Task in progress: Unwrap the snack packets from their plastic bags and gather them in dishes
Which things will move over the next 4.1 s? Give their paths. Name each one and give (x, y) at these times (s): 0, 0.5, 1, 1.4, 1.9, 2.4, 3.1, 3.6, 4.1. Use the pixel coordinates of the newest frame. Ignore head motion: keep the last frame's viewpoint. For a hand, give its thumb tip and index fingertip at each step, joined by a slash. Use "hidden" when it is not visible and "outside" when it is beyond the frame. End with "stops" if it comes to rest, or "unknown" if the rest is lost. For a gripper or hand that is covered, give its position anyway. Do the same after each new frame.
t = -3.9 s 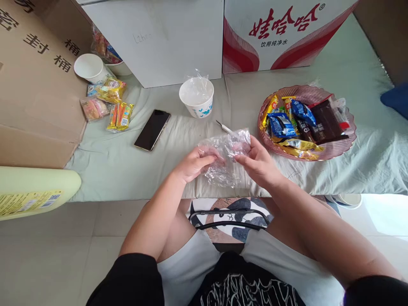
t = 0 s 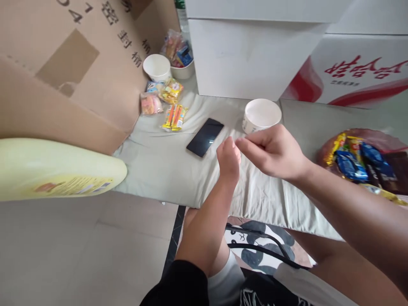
clear plastic wrap: (174, 117) (176, 120) (194, 110) (266, 168) (272, 167) (271, 173) (269, 164) (269, 155) (254, 152)
bunch of long yellow snack packets: (174, 117) (176, 119) (197, 109) (266, 166) (272, 162) (270, 168) (269, 159) (269, 153) (254, 151)
right hand: (229, 143)/(261, 159) (171, 137)/(167, 125) (200, 128)/(208, 110) (272, 188)/(278, 170) (278, 182)/(272, 180) (275, 176)/(272, 165) (280, 176)/(275, 170) (290, 167)/(284, 158) (294, 170)/(286, 160)

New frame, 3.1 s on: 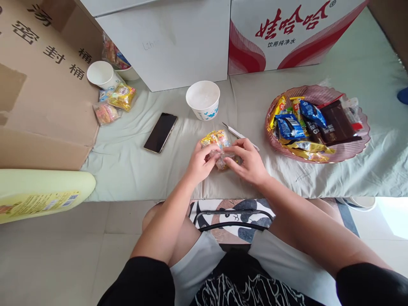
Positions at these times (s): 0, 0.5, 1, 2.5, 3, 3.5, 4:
clear plastic wrap: (217, 148) (212, 138) (197, 139) (210, 138) (203, 135) (188, 132) (220, 154)
bunch of long yellow snack packets: (216, 143) (211, 136) (198, 138) (207, 135) (202, 132) (188, 131) (216, 153)
white utility knife: (238, 135) (237, 130) (233, 138) (224, 142) (218, 149) (238, 151) (237, 138)
left hand: (218, 154)/(219, 152) (215, 142)/(207, 141) (200, 142)/(185, 128) (209, 146)/(209, 139) (205, 142)/(200, 136) (184, 134)/(179, 131) (207, 147)/(200, 134)
right hand: (225, 157)/(223, 152) (240, 146)/(233, 138) (238, 149)/(231, 140) (224, 149)/(227, 151) (218, 157)/(226, 158) (238, 156)/(241, 152) (250, 152)/(240, 141)

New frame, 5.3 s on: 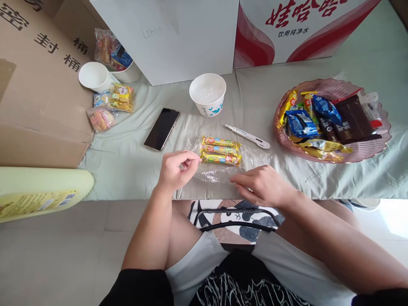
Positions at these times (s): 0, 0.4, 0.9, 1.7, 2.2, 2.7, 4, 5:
clear plastic wrap: (221, 158) (220, 165) (215, 165) (214, 159) (223, 155) (223, 153) (217, 151) (224, 161)
bunch of long yellow snack packets: (220, 151) (220, 151) (219, 156) (241, 140) (338, 114) (325, 120) (328, 119) (328, 119)
left hand: (197, 160)/(199, 167) (198, 157)/(192, 144) (198, 141)/(199, 150) (185, 154)/(176, 146) (192, 151)/(182, 142) (193, 152)/(184, 143) (207, 198)/(213, 182) (189, 148)/(187, 153)
right hand: (238, 183)/(238, 187) (244, 169)/(240, 156) (228, 166)/(223, 152) (232, 158)/(233, 130) (301, 136)/(329, 105) (330, 124)/(324, 123) (248, 170)/(237, 171) (263, 156)/(259, 158)

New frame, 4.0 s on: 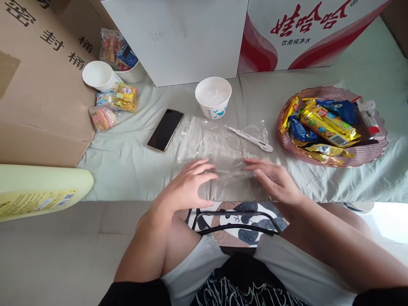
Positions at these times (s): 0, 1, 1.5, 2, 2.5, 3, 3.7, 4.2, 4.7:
clear plastic wrap: (221, 153) (229, 163) (229, 166) (224, 170) (222, 184) (216, 176) (242, 173) (239, 172) (235, 170)
left hand: (211, 199)/(217, 183) (194, 149)/(191, 154) (195, 147)/(190, 151) (199, 148)/(200, 139) (217, 159)/(217, 148) (207, 147)/(204, 132) (224, 152)/(223, 151) (213, 154)/(220, 154) (224, 162)/(221, 144)
right hand: (253, 172)/(241, 173) (267, 158)/(263, 160) (264, 167)/(266, 149) (259, 185)/(243, 170) (238, 181)/(228, 163) (232, 181)/(237, 179) (249, 155)/(251, 159) (254, 148)/(253, 142) (246, 154)/(252, 134)

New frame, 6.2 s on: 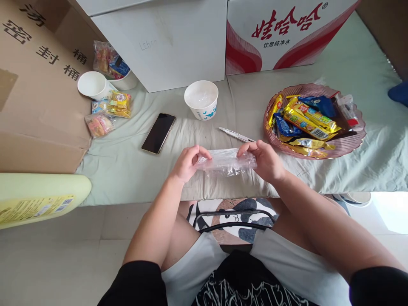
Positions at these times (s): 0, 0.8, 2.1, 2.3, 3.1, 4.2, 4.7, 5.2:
clear plastic wrap: (226, 161) (232, 146) (229, 147) (229, 147) (222, 149) hidden (205, 95) (205, 95)
left hand: (205, 149)/(208, 158) (224, 160)/(216, 145) (224, 160)/(223, 163) (225, 160)/(224, 160) (219, 149)/(211, 150) unknown
right hand: (246, 144)/(241, 156) (231, 157)/(235, 157) (230, 153)/(235, 160) (230, 151)/(241, 155) (236, 146)/(239, 144) (228, 157)/(226, 156) (227, 156)/(224, 156) (224, 159)/(223, 158)

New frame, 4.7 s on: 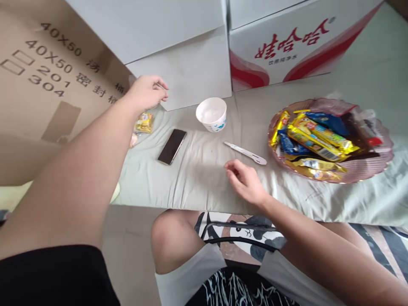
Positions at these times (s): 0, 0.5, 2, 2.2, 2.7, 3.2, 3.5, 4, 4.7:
white utility knife: (246, 153) (246, 153) (246, 153) (246, 153) (246, 153) (246, 153) (243, 154) (239, 155) (223, 166)
plastic-wrapped square yellow snack packets: (144, 122) (142, 122) (218, 158) (217, 160) (221, 162) (224, 169) (219, 161) (198, 151) (201, 153)
left hand: (161, 96)/(166, 95) (153, 132)/(146, 123) (215, 162)/(210, 148) (219, 159)/(211, 147) (224, 180)/(218, 149) (229, 184)/(221, 148) (222, 170)/(220, 154) (205, 160)/(201, 148) (210, 163)/(201, 149)
right hand: (228, 172)/(225, 172) (227, 174)/(226, 173) (221, 184)/(223, 160) (224, 184)/(222, 170) (227, 173)/(237, 160) (229, 178)/(225, 162) (237, 167)/(232, 155) (243, 165)/(242, 157) (224, 172)/(226, 179)

